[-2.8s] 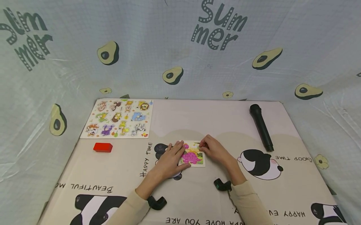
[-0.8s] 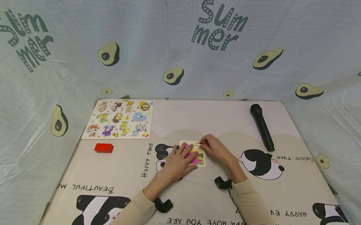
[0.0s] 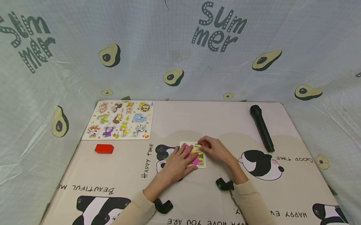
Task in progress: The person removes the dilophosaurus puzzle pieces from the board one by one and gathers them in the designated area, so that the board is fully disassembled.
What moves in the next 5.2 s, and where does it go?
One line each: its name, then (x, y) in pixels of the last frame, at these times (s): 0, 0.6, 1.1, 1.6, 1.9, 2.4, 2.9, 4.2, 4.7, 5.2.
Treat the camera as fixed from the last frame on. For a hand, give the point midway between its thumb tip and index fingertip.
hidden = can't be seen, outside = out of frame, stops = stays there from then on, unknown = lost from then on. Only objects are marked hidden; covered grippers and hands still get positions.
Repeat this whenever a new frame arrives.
puzzle corner piece with tree branch: (198, 146) (204, 134) (213, 122) (220, 120) (223, 120) stops
right hand: (197, 146) (203, 132) (212, 121) (220, 118) (223, 118) (224, 119) (224, 119) (205, 132) (198, 142) (195, 147)

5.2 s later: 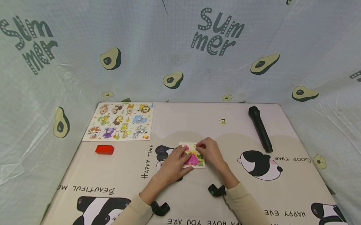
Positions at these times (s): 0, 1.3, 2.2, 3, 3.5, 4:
cream puzzle piece with pink spot: (191, 148) (191, 148) (191, 148) (192, 147) (192, 146) (197, 136)
right hand: (194, 148) (194, 147) (193, 146) (191, 146) (194, 144) (199, 134)

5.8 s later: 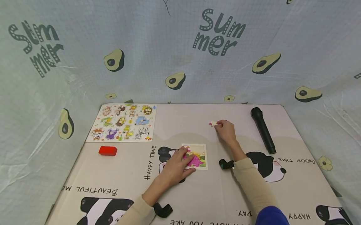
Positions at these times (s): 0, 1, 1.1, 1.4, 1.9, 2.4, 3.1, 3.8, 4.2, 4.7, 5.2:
right hand: (214, 125) (215, 123) (215, 122) (215, 123) (209, 128) (198, 136) (188, 148) stops

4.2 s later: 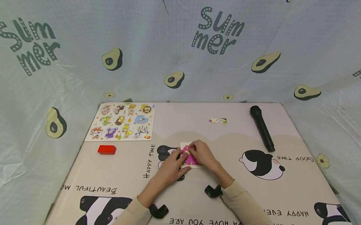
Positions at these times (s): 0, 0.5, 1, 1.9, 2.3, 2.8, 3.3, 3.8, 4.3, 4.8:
puzzle piece with pink dinosaur head: (186, 148) (186, 148) (187, 148) (187, 147) (189, 144) (195, 138) (201, 128) (204, 124) stops
right hand: (187, 149) (187, 149) (187, 148) (186, 146) (188, 142) (194, 135) (198, 126) (202, 123) stops

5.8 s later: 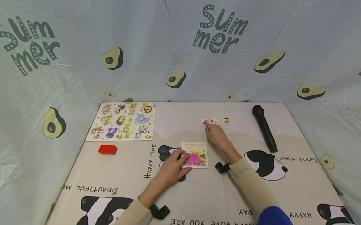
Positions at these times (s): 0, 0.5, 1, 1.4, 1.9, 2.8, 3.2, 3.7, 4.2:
left hand: (188, 161) (188, 161) (189, 161) (188, 161) (190, 162) (193, 164) (194, 164) (196, 166) (196, 166)
right hand: (203, 125) (203, 124) (204, 126) (203, 135) (200, 150) (201, 153) (201, 153) (201, 151) (202, 148)

